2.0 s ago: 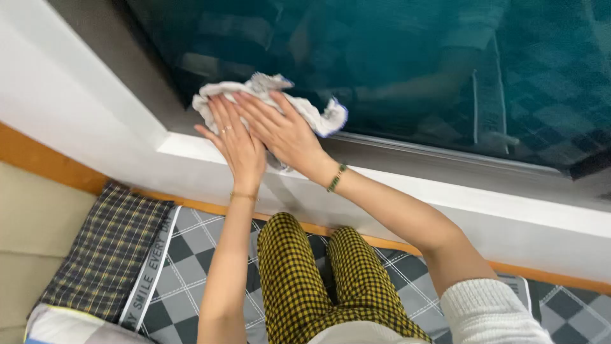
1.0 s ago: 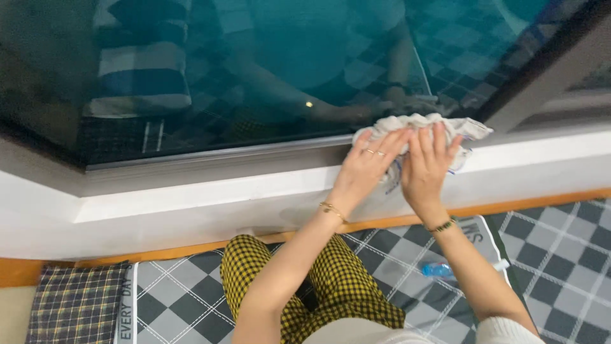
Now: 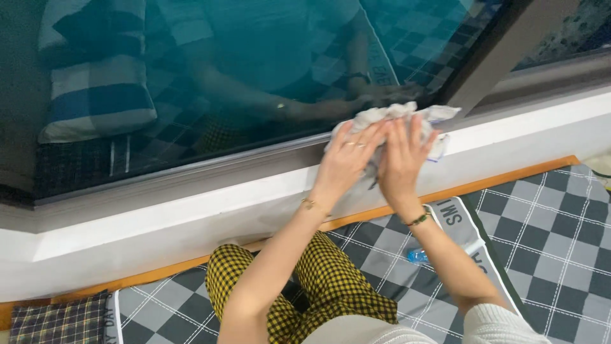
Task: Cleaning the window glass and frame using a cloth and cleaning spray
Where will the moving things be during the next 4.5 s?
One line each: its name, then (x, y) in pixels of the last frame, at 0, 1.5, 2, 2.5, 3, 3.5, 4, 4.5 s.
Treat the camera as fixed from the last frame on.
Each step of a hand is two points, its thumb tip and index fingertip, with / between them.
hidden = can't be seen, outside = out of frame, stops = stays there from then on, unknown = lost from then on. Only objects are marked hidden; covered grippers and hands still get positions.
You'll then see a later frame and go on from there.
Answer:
white cloth with blue trim: (393, 126) (426, 48) (358, 125) (326, 57) (350, 126) (292, 142) (150, 170) (108, 189)
left hand: (371, 145)/(392, 126) (391, 50)/(425, 21) (323, 150)/(327, 128) (276, 73)/(274, 37) (318, 153)/(325, 129) (249, 167)/(264, 141) (126, 200)/(98, 179) (91, 218)/(52, 204)
right hand: (389, 143)/(388, 122) (402, 65)/(429, 1) (327, 148)/(330, 118) (279, 80)/(281, 16) (326, 144)/(327, 122) (279, 159)/(266, 139) (135, 191)/(94, 186) (83, 216)/(49, 209)

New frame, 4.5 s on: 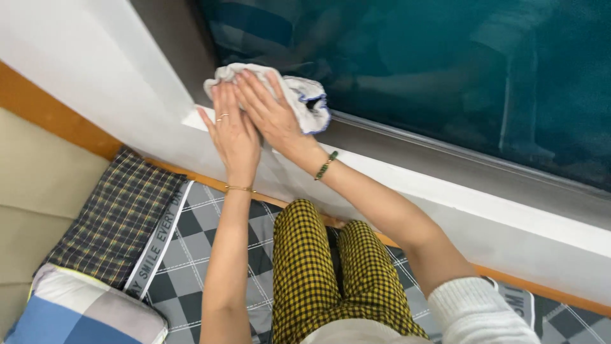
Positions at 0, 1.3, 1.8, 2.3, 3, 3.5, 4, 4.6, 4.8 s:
white cloth with blue trim: (272, 96) (475, 168) (485, 170) (496, 201) outside (567, 264) (525, 250) outside (610, 262)
left hand: (244, 112)/(231, 84) (458, 186)/(457, 156) (456, 178)/(455, 154) (484, 202)/(473, 173) outside unknown
right hand: (245, 106)/(231, 86) (450, 163)/(444, 147) (455, 166)/(456, 153) (491, 253)/(493, 233) outside outside outside outside outside

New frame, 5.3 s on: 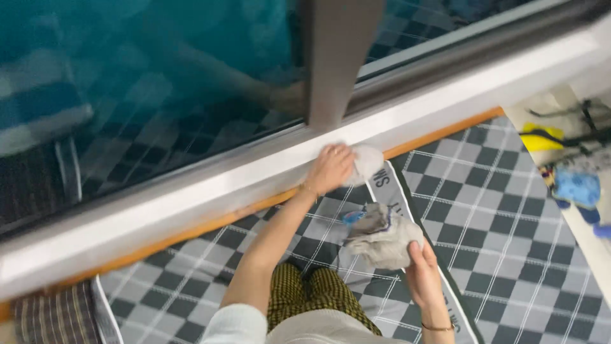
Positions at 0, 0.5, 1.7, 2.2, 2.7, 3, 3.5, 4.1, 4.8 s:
white cloth with blue trim: (363, 164) (195, 264) (14, 322) (74, 294) (63, 294) (56, 294) (144, 268) (247, 237) (213, 266)
grey-beige cloth: (384, 237) (305, 221) (6, 276) (45, 256) (6, 269) (45, 255) (213, 188) (317, 157) (241, 210)
left hand: (353, 164)/(356, 155) (173, 276)/(173, 279) (19, 317)/outside (80, 286)/(41, 270) (20, 293)/outside (67, 285)/(9, 264) (210, 233)/(198, 193) (253, 238)/(252, 194) (230, 240)/(224, 206)
right hand: (413, 245)/(407, 227) (336, 217)/(326, 199) (3, 291)/outside (55, 268)/(46, 259) (4, 281)/outside (53, 267)/(39, 260) (221, 200)/(216, 191) (332, 159)/(328, 147) (264, 186)/(249, 182)

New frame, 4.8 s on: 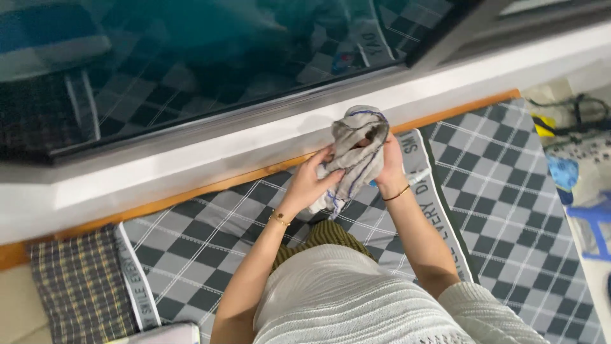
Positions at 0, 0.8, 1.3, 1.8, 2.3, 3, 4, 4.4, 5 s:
white cloth with blue trim: (323, 203) (175, 240) (117, 245) (253, 183) (360, 144) (323, 134) (147, 170) (145, 168) (172, 151)
grey-beige cloth: (359, 148) (96, 189) (109, 195) (267, 137) (404, 102) (345, 119) (256, 146) (266, 142) (432, 89)
left hand: (344, 177)/(335, 145) (158, 229)/(151, 221) (124, 232)/(74, 224) (262, 176)/(252, 146) (359, 140)/(366, 117) (323, 140)/(318, 127) (128, 179)/(116, 163) (165, 162)/(118, 162) (234, 136)/(194, 143)
right hand: (373, 128)/(361, 123) (94, 211)/(54, 216) (87, 211)/(59, 202) (254, 151)/(239, 136) (400, 108)/(396, 91) (337, 130)/(333, 111) (241, 156)/(227, 141) (268, 149)/(253, 135) (438, 89)/(442, 71)

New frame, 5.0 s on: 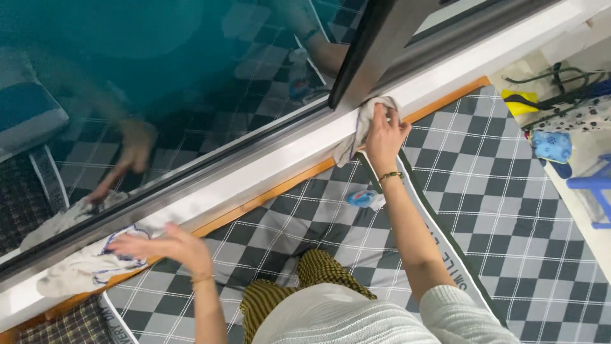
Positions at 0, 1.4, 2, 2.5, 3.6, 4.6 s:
grey-beige cloth: (368, 124) (451, 80) (498, 56) (465, 74) (565, 21) (565, 16)
left hand: (165, 224)/(122, 244) (381, 129)/(395, 111) (379, 129)/(391, 111) (380, 133)/(395, 108) (471, 83)/(481, 60) (472, 82)/(488, 52)
right hand: (374, 123)/(374, 106) (445, 73)/(462, 60) (493, 47)/(511, 34) (456, 65)/(472, 54) (557, 15)/(575, 3) (555, 6)/outside

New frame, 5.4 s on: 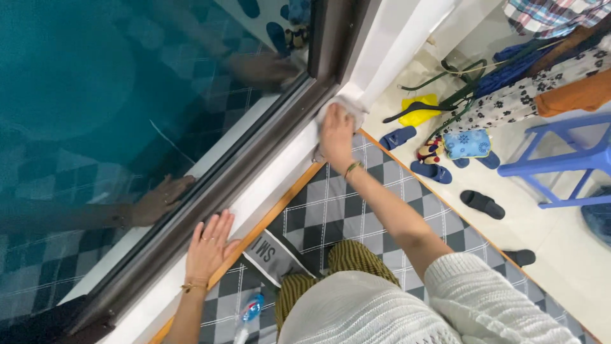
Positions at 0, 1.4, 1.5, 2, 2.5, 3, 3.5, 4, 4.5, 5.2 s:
grey-beige cloth: (341, 117) (327, 194) (324, 189) (319, 192) (365, 172) (345, 185) (353, 110) (343, 114) (286, 185) (320, 143)
left hand: (240, 241)/(233, 215) (311, 187)/(309, 185) (313, 185)/(312, 186) (312, 194)/(312, 192) (261, 216)/(254, 210) (326, 197)/(326, 194) (309, 179)/(301, 158) (249, 241)/(233, 220) (248, 240)/(226, 218) (255, 242)/(231, 218)
right hand: (325, 125)/(329, 107) (321, 195)/(329, 164) (317, 204)/(329, 171) (338, 190)/(328, 179) (438, 148)/(422, 139) (373, 167)/(375, 150) (359, 111)/(364, 111) (329, 130)/(335, 127) (296, 174)/(285, 163) (312, 149)/(312, 151)

